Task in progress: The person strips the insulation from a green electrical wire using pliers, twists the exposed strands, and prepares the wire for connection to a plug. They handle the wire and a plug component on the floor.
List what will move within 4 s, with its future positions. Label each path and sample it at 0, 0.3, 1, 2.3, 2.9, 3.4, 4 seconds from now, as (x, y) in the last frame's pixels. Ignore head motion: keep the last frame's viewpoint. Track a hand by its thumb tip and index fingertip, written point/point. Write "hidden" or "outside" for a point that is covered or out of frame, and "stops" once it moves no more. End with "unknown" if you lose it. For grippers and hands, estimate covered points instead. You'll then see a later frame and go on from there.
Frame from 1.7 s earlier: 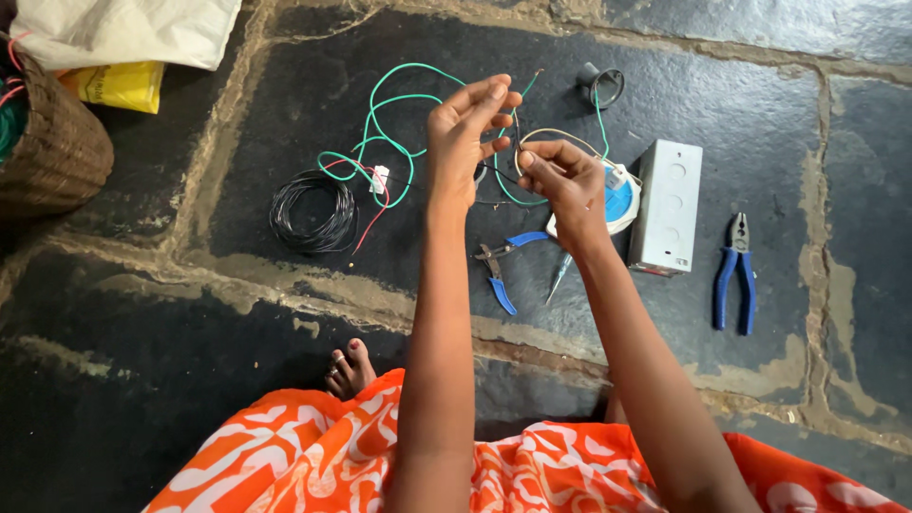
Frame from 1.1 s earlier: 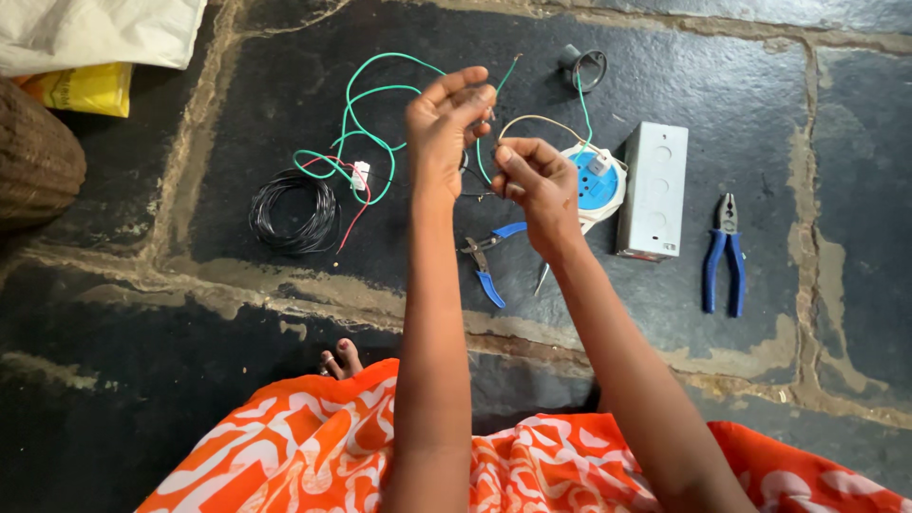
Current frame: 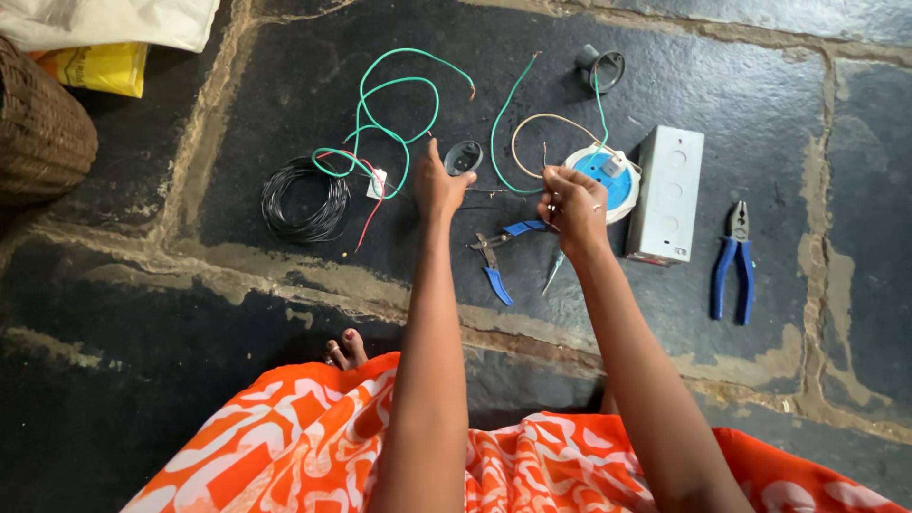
grey round bulb holder: (465, 158) (465, 158) (468, 167) (389, 216) (396, 210) (382, 190) (411, 182)
small white switch: (376, 184) (376, 184) (376, 184) (376, 184) (382, 142) (389, 133) (417, 135)
short black wire: (492, 191) (499, 190) (496, 185) (442, 174) (454, 223) (465, 215) (435, 146)
short red wire: (380, 191) (380, 191) (380, 191) (380, 191) (368, 134) (354, 121) (353, 140)
left hand: (479, 171)/(432, 129) (494, 179)/(460, 128) (490, 172)/(462, 148) (395, 185)/(395, 173) (411, 212)/(410, 197) (412, 186)/(411, 165) (424, 155)/(426, 148)
right hand: (552, 172)/(547, 173) (540, 178)/(536, 180) (518, 190)/(517, 191) (461, 142)/(462, 135) (403, 190)/(401, 147) (420, 173)/(423, 137) (447, 168)/(450, 130)

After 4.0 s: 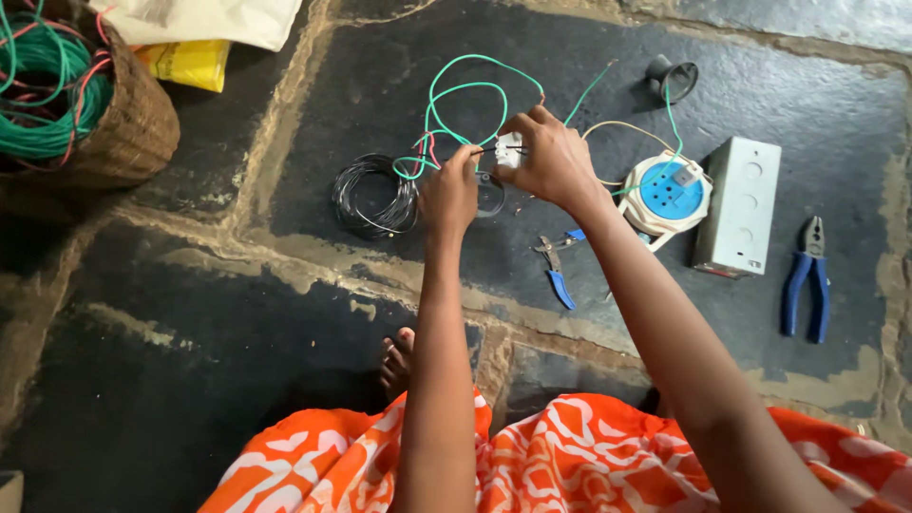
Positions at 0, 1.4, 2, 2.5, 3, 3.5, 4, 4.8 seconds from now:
grey round bulb holder: (487, 195) (519, 179) (526, 175) (452, 151) (484, 156) (553, 163) (489, 137) (590, 154)
small white switch: (509, 150) (586, 124) (607, 120) (661, 107) (674, 88) (673, 91) (702, 80) (735, 72)
short black wire: (489, 150) (533, 126) (548, 126) (529, 105) (540, 93) (575, 104) (560, 80) (620, 76)
left hand: (475, 158)/(477, 150) (527, 131)/(523, 126) (538, 130)/(535, 121) (439, 100)/(442, 96) (476, 105)/(471, 75) (561, 109)/(554, 102) (477, 84)/(477, 77) (597, 95)/(606, 39)
right hand: (500, 173)/(506, 134) (535, 158)/(540, 111) (548, 157)/(559, 104) (591, 149)/(596, 91) (600, 125)/(609, 66) (589, 125)/(608, 71) (624, 111)/(636, 63) (615, 107)/(656, 44)

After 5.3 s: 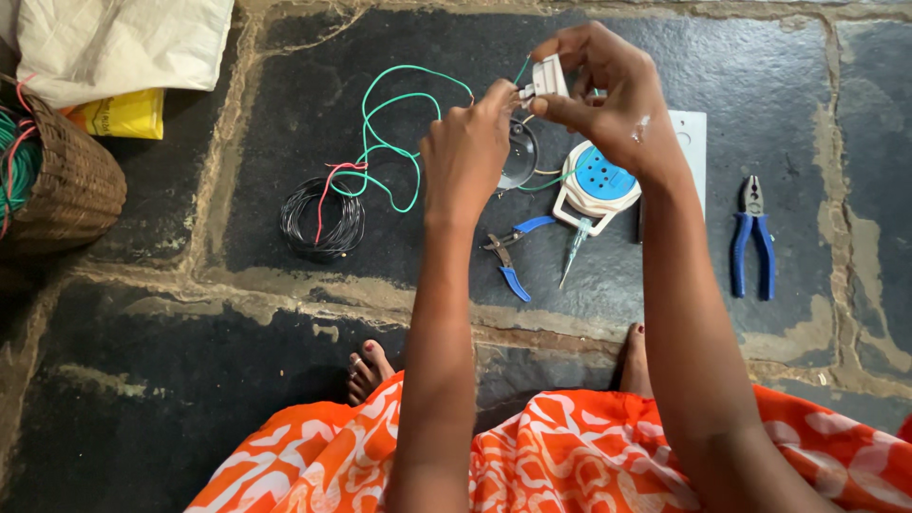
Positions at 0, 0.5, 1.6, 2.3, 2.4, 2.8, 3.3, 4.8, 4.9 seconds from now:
grey round bulb holder: (517, 154) (512, 156) (413, 151) (394, 173) (397, 168) (417, 132) (432, 81) (434, 105) (427, 101)
small white switch: (547, 80) (629, 37) (534, 109) (469, 136) stops
short black wire: (516, 100) (527, 102) hidden (453, 175) (453, 175) (509, 129) (489, 103) (489, 109) (493, 98)
left hand: (509, 100)/(506, 92) (508, 101)/(505, 95) (387, 120)/(414, 117) (396, 177)/(385, 158) (397, 173)/(387, 151) (425, 167)/(400, 109) (437, 120)/(405, 61) (468, 84)/(470, 92) (454, 81)/(457, 92)
right hand: (534, 111)/(544, 60) (641, 42)/(631, 5) (545, 62)/(533, 57) (499, 88)/(488, 86) (514, 87)/(505, 85) (547, 35)/(549, 54) (517, 71)/(506, 65) (505, 114)/(502, 97) (507, 105)/(507, 94)

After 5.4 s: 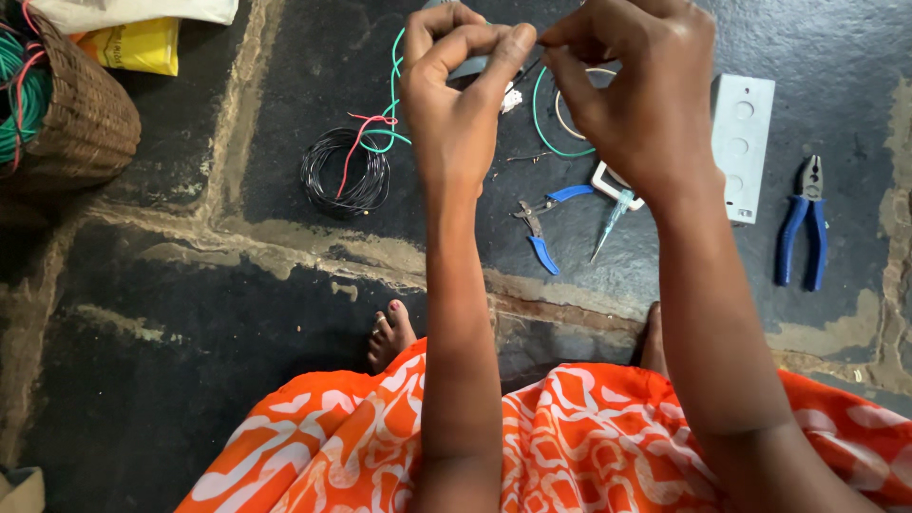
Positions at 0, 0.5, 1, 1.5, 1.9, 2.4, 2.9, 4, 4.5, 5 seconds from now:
grey round bulb holder: (467, 60) (481, 52) (455, 48) (481, 58) (496, 147) (465, 181) (463, 191) (470, 195) stops
short black wire: (533, 63) (543, 58) (550, 43) (528, 54) (575, 77) (545, 88) (535, 89) (494, 118) (508, 65) (502, 69)
left hand: (527, 35)/(515, 43) (533, 32)/(516, 25) (470, 22)/(468, 26) (516, 37)/(508, 27) (499, 115)/(497, 120) (439, 163)/(445, 163) (451, 167)/(440, 173) (464, 61)/(466, 50) (474, 33)/(474, 18) (464, 36)/(466, 23)
right hand: (564, 47)/(563, 42) (561, 52)/(569, 47) (564, 48)/(563, 30) (542, 57)/(544, 52) (607, 10)/(605, 19) (582, 50)/(581, 53) (557, 59)/(558, 62) (555, 201)/(580, 192) (591, 211)/(597, 205) (560, 201)/(587, 185)

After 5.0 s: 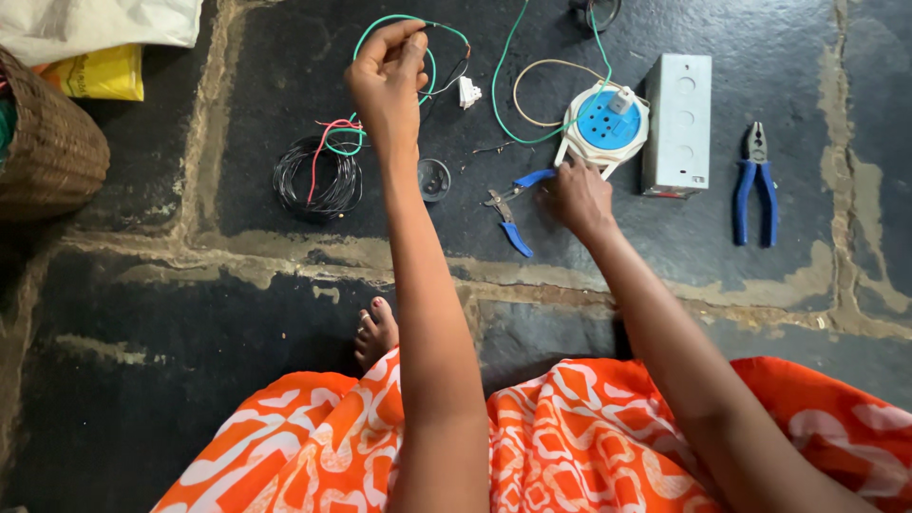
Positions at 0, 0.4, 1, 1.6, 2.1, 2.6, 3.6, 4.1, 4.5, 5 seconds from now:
short black wire: (459, 66) (452, 69) (441, 74) (455, 73) (499, 28) (548, 23) (458, 16) outside outside outside
large blue-handled pliers: (755, 172) (755, 172) (755, 172) (755, 172) (755, 172) (755, 172) (782, 169) (616, 58) (497, 122) (484, 118)
small blue-handled wire stripper: (507, 207) (507, 207) (503, 195) (495, 204) (501, 225) stops
left hand: (418, 36)/(419, 23) (407, 46)/(407, 35) (412, 54)/(412, 44) (437, 56)/(440, 44) (497, 33)/(496, 23) (537, 16)/(542, 5) (469, 7)/(426, 19) outside outside outside
right hand: (532, 191)/(557, 174) (515, 270)/(512, 174) (506, 218)/(520, 171) (495, 232)/(515, 184) (517, 178)/(540, 141) (732, 166)/(789, 157) (773, 128)/(774, 130) (603, 74)/(607, 74) (479, 167)/(501, 142) (483, 159)/(517, 138)

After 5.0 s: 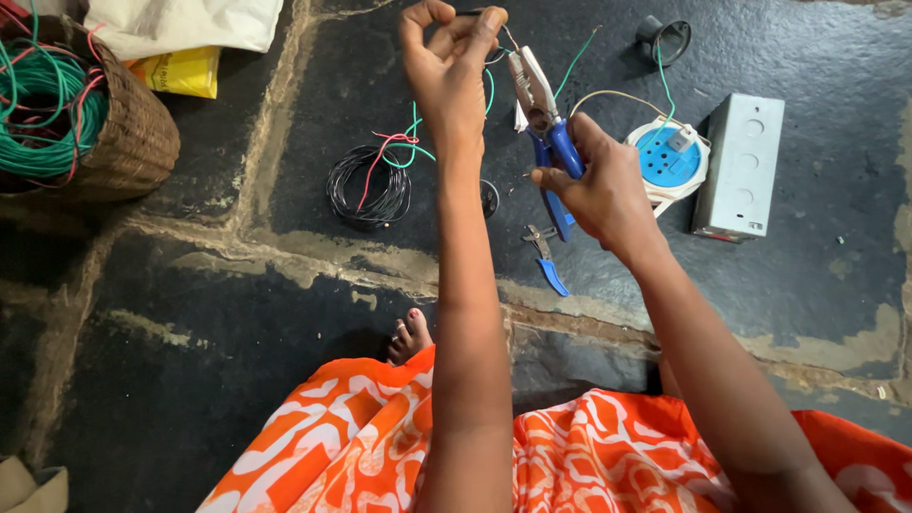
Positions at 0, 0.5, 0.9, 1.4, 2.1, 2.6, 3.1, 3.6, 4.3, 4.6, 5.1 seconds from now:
short black wire: (472, 11) (485, 15) (486, 12) (485, 11) (490, 19) (500, 22) (484, 19) (501, 12) (503, 11) (505, 11) outside
large blue-handled pliers: (546, 135) (553, 129) (551, 126) (550, 126) (544, 129) (559, 120) (555, 124) (559, 121) (561, 119) (563, 113) (556, 114)
left hand: (490, 16)/(453, 12) (508, 20)/(467, 12) (502, 16)/(469, 7) (498, 14)/(470, 9) (485, 19)/(463, 16) (512, 17)/(473, 14) (495, 25)/(465, 14) (491, 13)/(465, 5) outside (501, 2)/outside outside
right hand: (538, 175)/(575, 157) (537, 171)/(575, 150) (538, 169)/(578, 154) (535, 165)/(568, 153) (542, 158)/(551, 158) (553, 152)/(582, 144) (554, 159)/(571, 158) (562, 153)/(566, 152) (570, 141)/(580, 128) (566, 137)/(582, 131) (545, 144)/(572, 143)

